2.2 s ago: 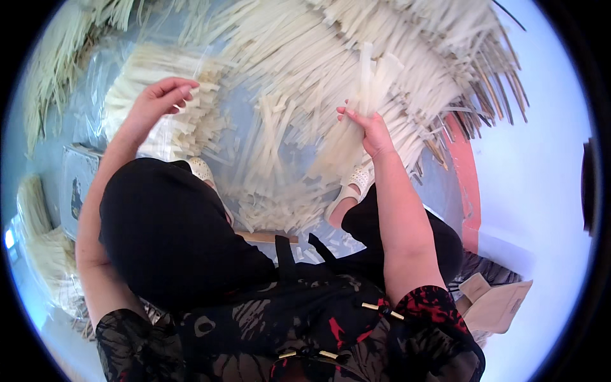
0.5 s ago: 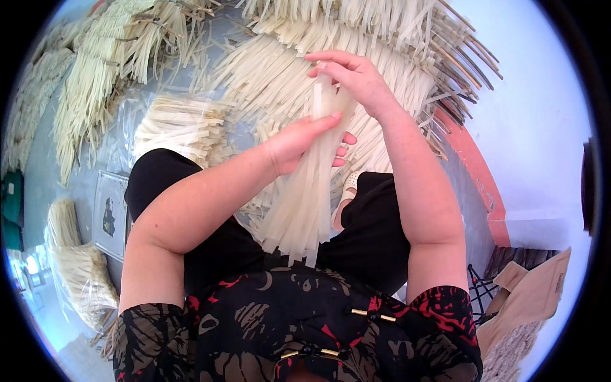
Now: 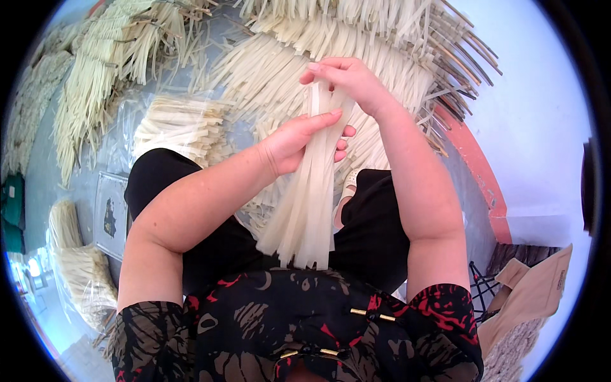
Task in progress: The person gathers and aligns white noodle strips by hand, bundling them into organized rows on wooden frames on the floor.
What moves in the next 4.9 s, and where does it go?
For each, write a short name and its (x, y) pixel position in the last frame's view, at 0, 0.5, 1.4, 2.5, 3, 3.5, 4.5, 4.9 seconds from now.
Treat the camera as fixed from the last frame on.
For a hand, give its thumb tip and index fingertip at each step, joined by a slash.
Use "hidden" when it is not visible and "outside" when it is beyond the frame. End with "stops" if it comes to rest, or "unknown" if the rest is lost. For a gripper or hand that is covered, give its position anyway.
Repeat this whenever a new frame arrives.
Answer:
large bundle of white noodle strips: (313, 170) (306, 166) (301, 135) (299, 139) (300, 141) (298, 139) (288, 138) (290, 142)
left hand: (337, 110)/(347, 115) (342, 112)/(351, 116) (317, 98)/(328, 103) (317, 97)/(321, 106) (311, 92)/(323, 100) (311, 95)/(315, 100) (307, 95)/(316, 101) (311, 99)/(319, 110)
right hand: (311, 66)/(303, 79) (309, 82)/(315, 82) (330, 72)/(325, 76) (325, 65)/(312, 81) (326, 69)/(313, 80) (333, 69)/(318, 78) (354, 61)/(340, 64) (309, 73)/(313, 91)

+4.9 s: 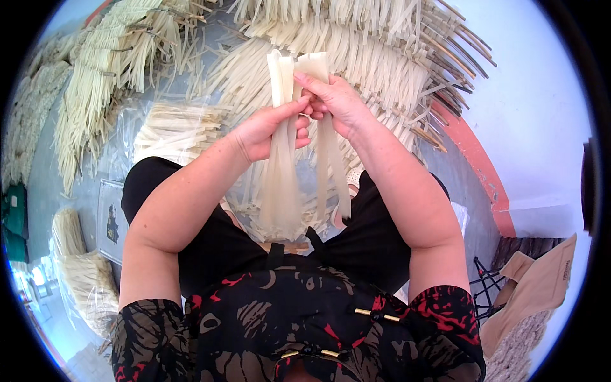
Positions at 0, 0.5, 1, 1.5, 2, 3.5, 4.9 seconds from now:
large bundle of white noodle strips: (284, 141) (288, 141) (283, 139) (282, 140) (324, 129) (303, 130) (314, 126)
left hand: (304, 99)/(312, 109) (300, 92)/(309, 94) (293, 88)/(304, 92) (305, 101)/(310, 109) (295, 92)/(299, 95) (294, 85)/(301, 88) (304, 77)/(312, 85)
right hand: (301, 73)/(305, 90) (324, 58)/(315, 70) (330, 59)/(325, 72) (299, 76)/(302, 80) (309, 62)/(316, 74) (305, 66)/(303, 84) (303, 69)/(299, 82)

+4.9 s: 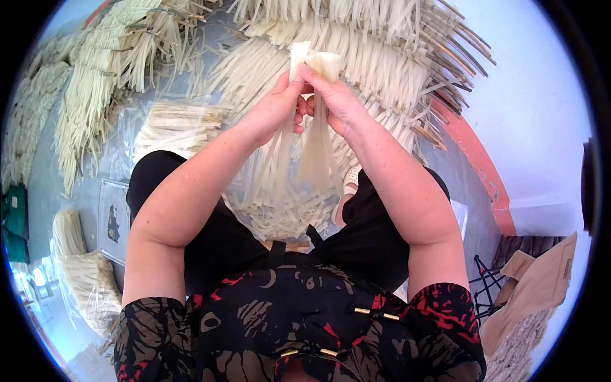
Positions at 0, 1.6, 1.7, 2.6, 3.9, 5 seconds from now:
large bundle of white noodle strips: (313, 124) (267, 126) (266, 127) (269, 135) (262, 151) (233, 127)
left hand: (303, 75)/(311, 83) (286, 101)/(258, 79) (286, 101)/(258, 79) (275, 116)/(268, 104) (254, 94)/(263, 99) (199, 76)/(206, 77)
right hand: (302, 67)/(299, 81) (265, 88)/(249, 79) (264, 89)/(247, 80) (254, 84)/(238, 95) (256, 84)/(254, 65) (235, 154)/(234, 132)

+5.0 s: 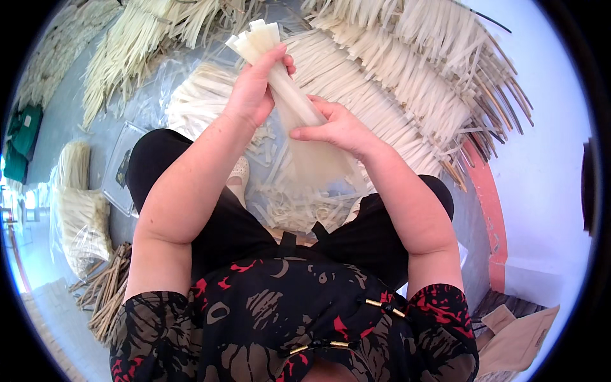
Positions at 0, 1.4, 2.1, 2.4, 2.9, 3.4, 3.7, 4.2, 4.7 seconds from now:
large bundle of white noodle strips: (296, 107) (289, 111) (306, 156) (302, 137) (288, 122) (288, 117) (297, 119) (294, 130) (292, 112)
left hand: (277, 47)/(283, 51) (288, 69)/(289, 69) (339, 133)/(336, 132) (318, 94)/(317, 97) (286, 70)/(281, 70) (285, 62)/(286, 68) (295, 62)/(305, 63) (321, 100)/(315, 107) (297, 61)/(298, 63)
right hand: (293, 134)/(292, 113) (289, 133)/(302, 107) (305, 110)/(306, 109) (316, 90)/(328, 65) (296, 127)/(301, 123) (298, 117)/(311, 107) (285, 145)/(286, 153) (332, 73)/(324, 70) (285, 118)/(285, 108)

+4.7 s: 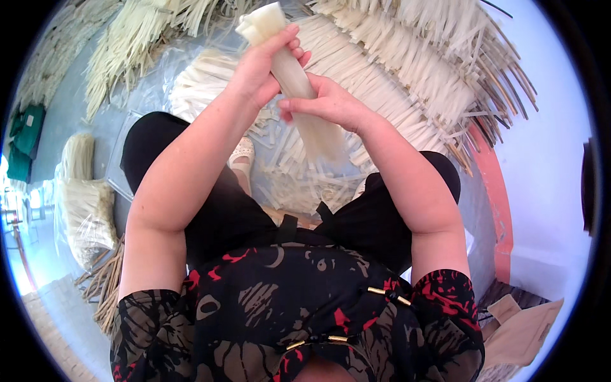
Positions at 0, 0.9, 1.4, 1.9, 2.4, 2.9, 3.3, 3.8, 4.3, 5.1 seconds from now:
large bundle of white noodle strips: (296, 84) (266, 60) (261, 51) (258, 56) (261, 57) (264, 61) (267, 61) (275, 79) (312, 106) (315, 91)
small bunch of white noodle strips: hidden hidden (319, 67) (324, 80) (326, 85) (331, 77) (338, 99) (352, 92) (335, 86) (350, 88)
left hand: (300, 35)/(301, 38) (270, 12)/(269, 19) (270, 16)/(271, 23) (264, 20)/(266, 26) (267, 20)/(269, 26) (273, 20)/(272, 28) (277, 17)/(276, 24) (289, 32)/(291, 38) (326, 49)/(330, 58) (326, 46)/(334, 51)
right hand: (289, 88)/(290, 81) (289, 123)/(289, 121) (295, 160)/(290, 158) (323, 132)/(333, 124) (320, 136)/(325, 132) (327, 128)/(327, 130) (342, 124)/(340, 129) (362, 96)/(356, 104) (336, 62)/(322, 82) (340, 61)/(331, 81)

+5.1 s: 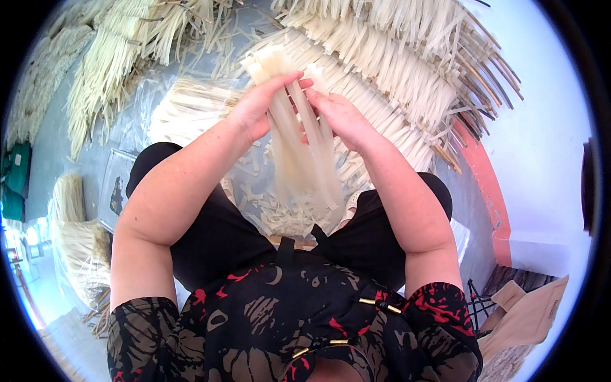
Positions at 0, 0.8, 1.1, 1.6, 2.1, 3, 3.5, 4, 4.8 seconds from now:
large bundle of white noodle strips: (288, 124) (293, 135) (300, 143) (297, 142) (295, 146) (300, 144) (292, 120) (283, 123) (288, 125)
small bunch of white noodle strips: (320, 138) (308, 136) (306, 136) (310, 135) (357, 153) (333, 146) (326, 116) (337, 119) (315, 137)
left hand: (294, 75)/(304, 77) (303, 83)/(313, 87) (306, 84)/(319, 90) (315, 88)/(326, 93) (314, 99)/(323, 99) (310, 107)/(323, 100) (297, 71)/(307, 67) (297, 75)/(299, 74) (289, 71)/(297, 61)
right hand: (311, 89)/(304, 109) (317, 75)/(306, 91) (312, 84)/(328, 63) (325, 71)/(343, 51) (337, 66)/(329, 64) (317, 76)/(316, 56) (307, 101)/(301, 92) (319, 112)/(314, 99) (299, 107)/(291, 102)

